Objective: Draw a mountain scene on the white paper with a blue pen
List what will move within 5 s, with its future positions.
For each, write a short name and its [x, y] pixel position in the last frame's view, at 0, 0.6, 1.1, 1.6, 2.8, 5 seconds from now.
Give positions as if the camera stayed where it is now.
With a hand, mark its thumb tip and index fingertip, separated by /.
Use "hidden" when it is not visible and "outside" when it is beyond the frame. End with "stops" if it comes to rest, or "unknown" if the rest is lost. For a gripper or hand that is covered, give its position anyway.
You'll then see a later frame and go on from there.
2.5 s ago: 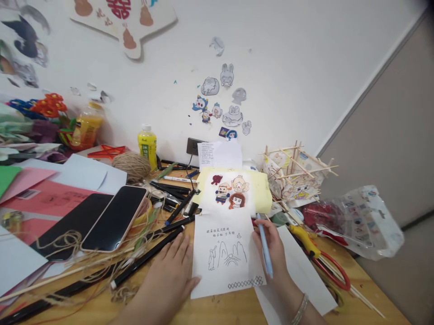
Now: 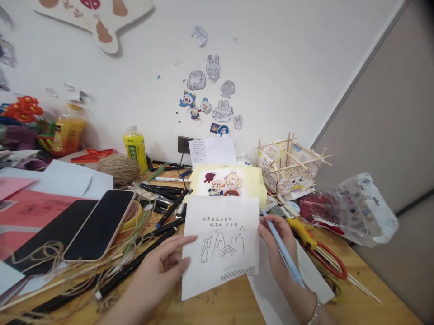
white paper with mountain drawing: [222, 242] [229, 258] [224, 262] [212, 264] stops
light blue pen: [283, 251] [284, 249] [284, 241] [257, 259] [258, 261] [279, 247]
left hand: [191, 257]/[195, 242] [196, 258]/[197, 257] [200, 314]/[222, 303] outside/[226, 317] outside/[225, 317] outside
right hand: [259, 224]/[263, 222] [258, 224]/[261, 222] [253, 229]/[249, 234] [229, 257]/[246, 269] [226, 257]/[244, 276] [252, 225]/[253, 232]

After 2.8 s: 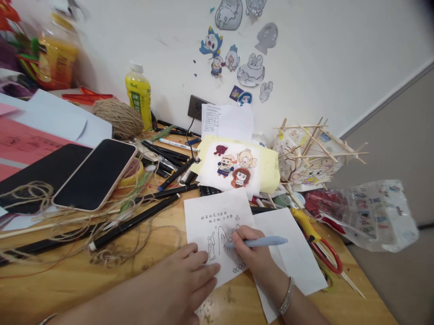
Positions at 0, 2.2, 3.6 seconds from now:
light blue pen: [261, 242] [286, 234] [260, 243]
left hand: [209, 320]/[220, 285] [240, 314]/[248, 300] [231, 291]/[235, 273]
right hand: [228, 232]/[243, 253] [261, 207]/[261, 214] [232, 232]/[241, 246]

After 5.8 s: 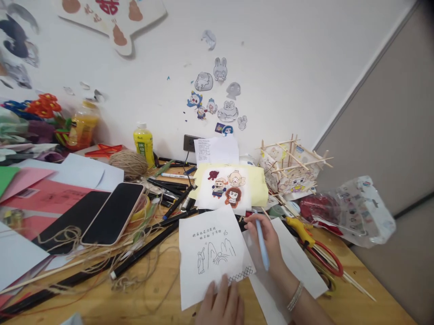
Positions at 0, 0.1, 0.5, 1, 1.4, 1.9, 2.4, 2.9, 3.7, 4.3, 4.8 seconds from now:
white paper with mountain drawing: [214, 253] [214, 253] [212, 254] [216, 243] [215, 243] [215, 244] [215, 244] [215, 244] [215, 244] [210, 244] [210, 244]
light blue pen: [262, 243] [261, 239] [253, 250] [257, 247] [274, 251] [252, 251] [253, 252] stops
right hand: [248, 222]/[248, 222] [247, 223]/[248, 223] [239, 235]/[242, 232] [242, 228]/[247, 229] [243, 237]/[239, 239] [225, 252]/[242, 265] [226, 253]/[242, 266] [227, 253]/[243, 266] [230, 252]/[244, 264] [228, 256]/[242, 268] [228, 256]/[242, 267]

